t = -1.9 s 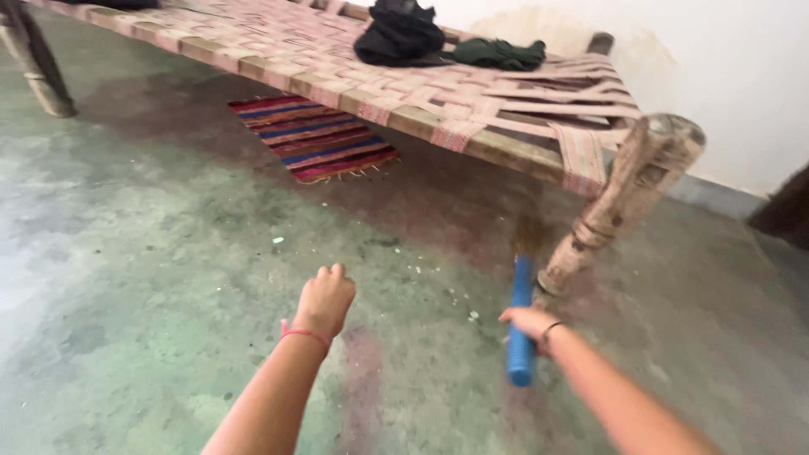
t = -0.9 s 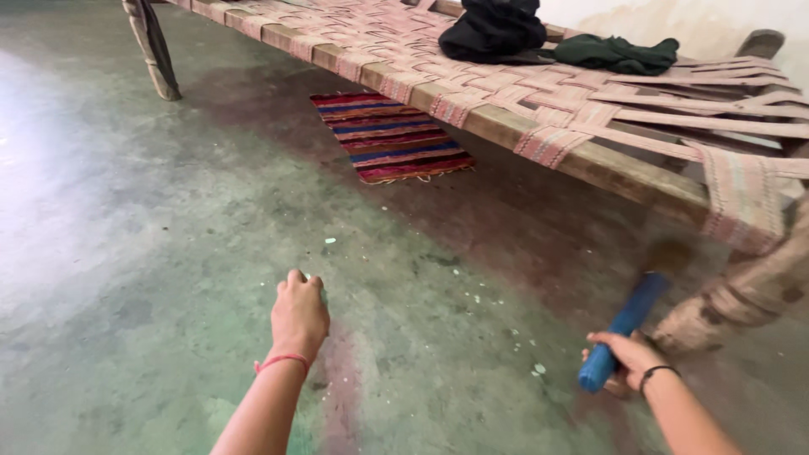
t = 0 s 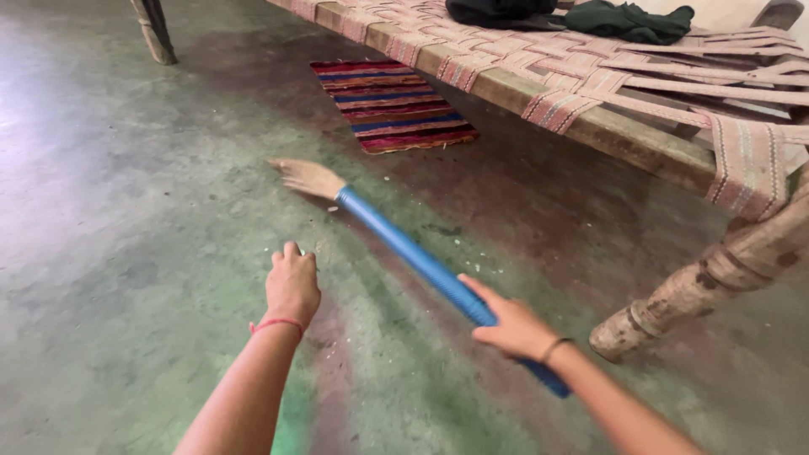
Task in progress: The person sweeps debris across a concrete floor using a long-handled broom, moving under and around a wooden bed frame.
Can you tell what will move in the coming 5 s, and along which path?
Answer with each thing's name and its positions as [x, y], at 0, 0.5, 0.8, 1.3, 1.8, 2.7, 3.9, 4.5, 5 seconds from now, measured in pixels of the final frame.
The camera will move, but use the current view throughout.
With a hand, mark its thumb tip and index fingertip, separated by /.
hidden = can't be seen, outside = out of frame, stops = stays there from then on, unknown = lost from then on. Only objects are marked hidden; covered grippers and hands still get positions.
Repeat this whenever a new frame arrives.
grass broom with blue handle: [411, 253] [362, 308] [335, 260] [285, 344] [348, 306] [300, 309] [222, 365] [209, 291] [571, 285]
left hand: [305, 281]/[311, 269] [241, 265]/[242, 259] [226, 278]/[219, 278] [247, 296]/[238, 297] [149, 195]/[100, 173] [312, 313]/[275, 257] outside/[171, 414] [228, 288]/[165, 268] [283, 256]/[269, 228]
right hand: [479, 334]/[465, 274] [379, 392]/[395, 325] [356, 336]/[368, 270] [330, 449]/[339, 363] [403, 439]/[403, 355] [362, 374]/[408, 322] [405, 315]/[446, 293] [263, 432]/[292, 380] [547, 305]/[557, 295]

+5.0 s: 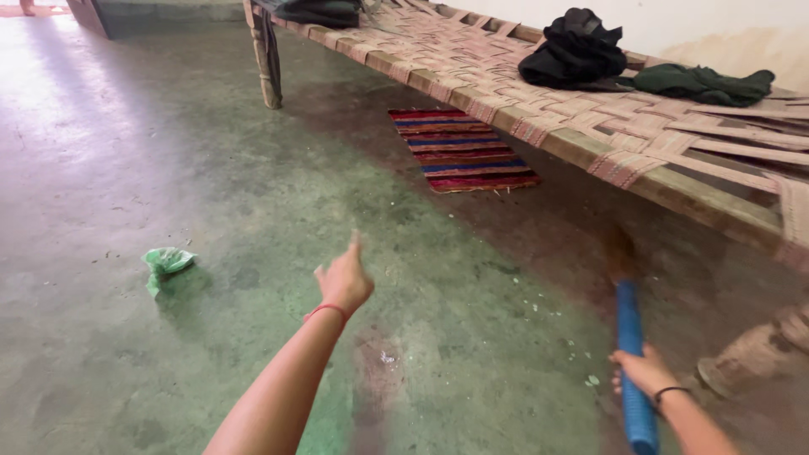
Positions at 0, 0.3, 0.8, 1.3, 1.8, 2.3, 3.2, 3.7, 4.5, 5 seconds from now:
grass broom with blue handle: [629, 335] [494, 289] [447, 264] [424, 250] [438, 274] [620, 352] [608, 389] outside outside outside
left hand: [370, 277]/[361, 253] [340, 303]/[330, 268] [302, 332]/[282, 302] [303, 342]/[287, 314] [332, 319]/[336, 312] [357, 314]/[362, 300] [428, 319]/[429, 297] [533, 380]/[547, 334] outside/[789, 412] outside
right hand: [604, 352]/[615, 343] [492, 323]/[508, 288] [442, 286]/[458, 255] [439, 312]/[448, 269] [483, 351]/[483, 295] [608, 377]/[623, 357] [611, 432]/[629, 389] outside outside outside

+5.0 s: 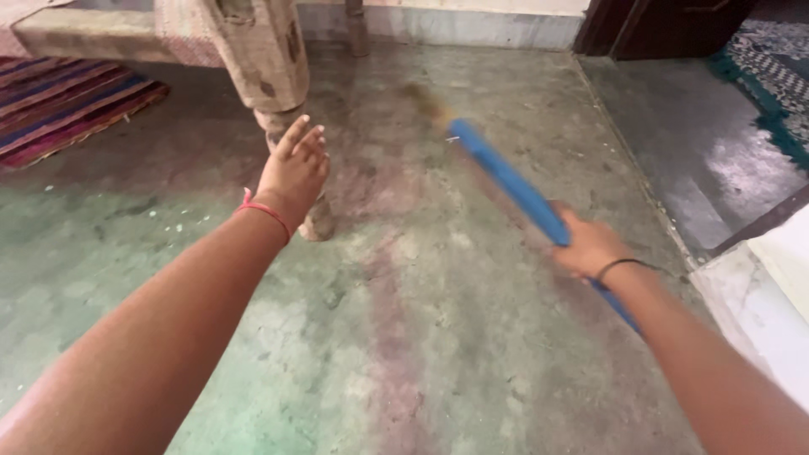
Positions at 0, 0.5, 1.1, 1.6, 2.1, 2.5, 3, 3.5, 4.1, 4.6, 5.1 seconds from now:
grass broom with blue handle: [518, 193] [614, 221] [570, 172] [471, 190] [682, 242] [467, 220] [633, 201] [520, 180] [434, 145] [466, 148] [474, 167]
left hand: [313, 183]/[323, 154] [308, 177]/[319, 151] [305, 166]/[312, 151] [314, 167]/[314, 151] [341, 224]/[347, 209] [340, 229]/[349, 214] [342, 271]/[343, 237] [351, 308]/[354, 249] [351, 307]/[353, 245] [353, 304]/[354, 242] [314, 310]/[307, 249]
right hand: [549, 255]/[552, 206] [606, 279]/[614, 263] [590, 233]/[609, 203] [510, 242]/[518, 210] [669, 281]/[696, 250] [528, 281]/[518, 235] [619, 243]/[641, 222] [546, 235]/[551, 200] [470, 182]/[457, 148] [502, 187]/[485, 143] [536, 228]/[510, 177]

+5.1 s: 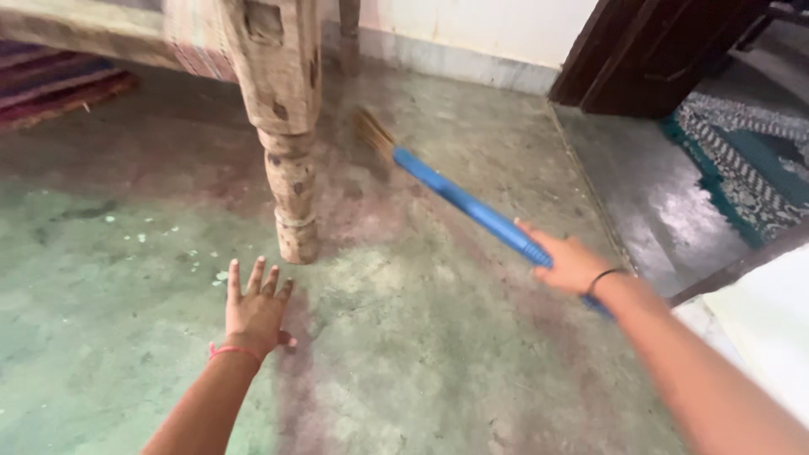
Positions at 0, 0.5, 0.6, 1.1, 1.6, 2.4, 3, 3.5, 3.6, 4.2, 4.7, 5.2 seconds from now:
grass broom with blue handle: [474, 210] [476, 272] [507, 299] [469, 419] outside [70, 399] outside [35, 302] outside outside hidden outside
left hand: [293, 345]/[291, 278] [265, 367]/[265, 298] [266, 382]/[264, 311] [223, 399]/[225, 331] [107, 357]/[130, 313] [3, 343]/[22, 307] outside outside outside outside unknown
right hand: [531, 276]/[509, 223] [573, 354]/[539, 288] [608, 384]/[572, 315] outside outside outside/[131, 394] [32, 427]/[42, 337] [33, 384]/[67, 302] outside outside unknown

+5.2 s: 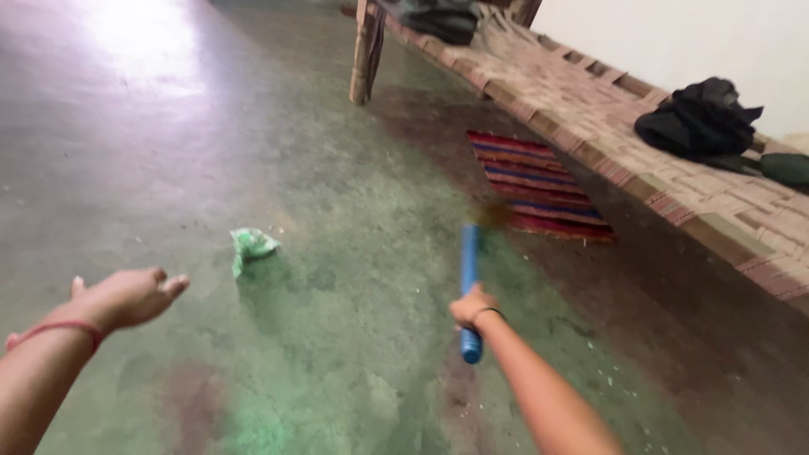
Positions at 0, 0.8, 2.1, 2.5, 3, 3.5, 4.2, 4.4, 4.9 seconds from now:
grass broom with blue handle: [470, 276] [392, 249] [254, 229] [329, 291] [191, 299] [78, 389] [149, 368] [89, 349] [119, 337]
left hand: [182, 281]/[161, 279] [204, 314]/[188, 298] [220, 284]/[208, 282] [196, 289]/[187, 283] [208, 304]/[176, 287] [65, 424]/[99, 367] [154, 382]/[178, 338] [92, 356]/[114, 312] [140, 337]/[161, 294]
right hand: [457, 304]/[473, 286] [383, 281]/[404, 253] [272, 272]/[284, 238] [272, 333]/[317, 313] [144, 374]/[172, 347] [314, 331]/[332, 352] [303, 344]/[330, 360] [310, 350]/[336, 361] [276, 348]/[304, 360]

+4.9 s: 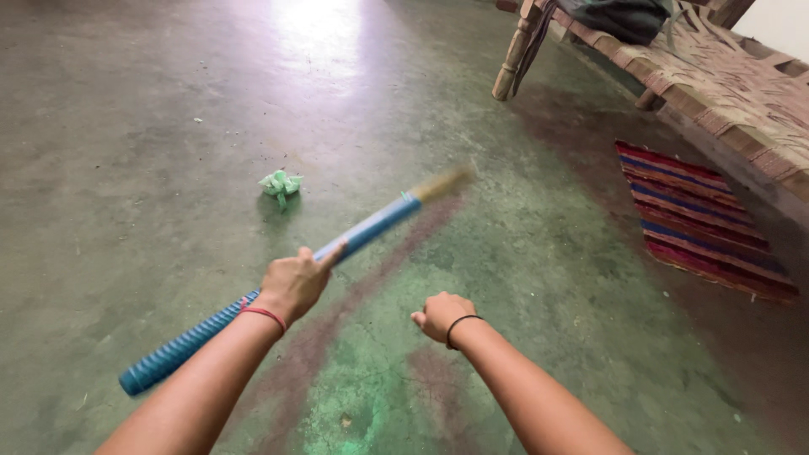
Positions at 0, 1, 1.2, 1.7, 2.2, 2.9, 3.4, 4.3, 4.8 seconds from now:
grass broom with blue handle: [310, 265] [336, 281] [294, 274] [371, 242] [435, 245] [418, 265] [467, 282] [458, 277] [544, 220]
left hand: [322, 270]/[342, 241] [334, 283]/[366, 260] [297, 278]/[316, 249] [372, 222]/[360, 216] [344, 233]/[344, 247] [341, 252]/[329, 257] [335, 258]/[322, 263] [316, 266]/[304, 266] [350, 257]/[338, 250]
right hand: [415, 313]/[434, 331] [402, 300]/[418, 305] [408, 299]/[427, 308] [368, 265]/[361, 270] [420, 286]/[439, 267] [412, 293]/[438, 251] [451, 314]/[479, 273] [441, 305]/[474, 273] [535, 247]/[549, 227]

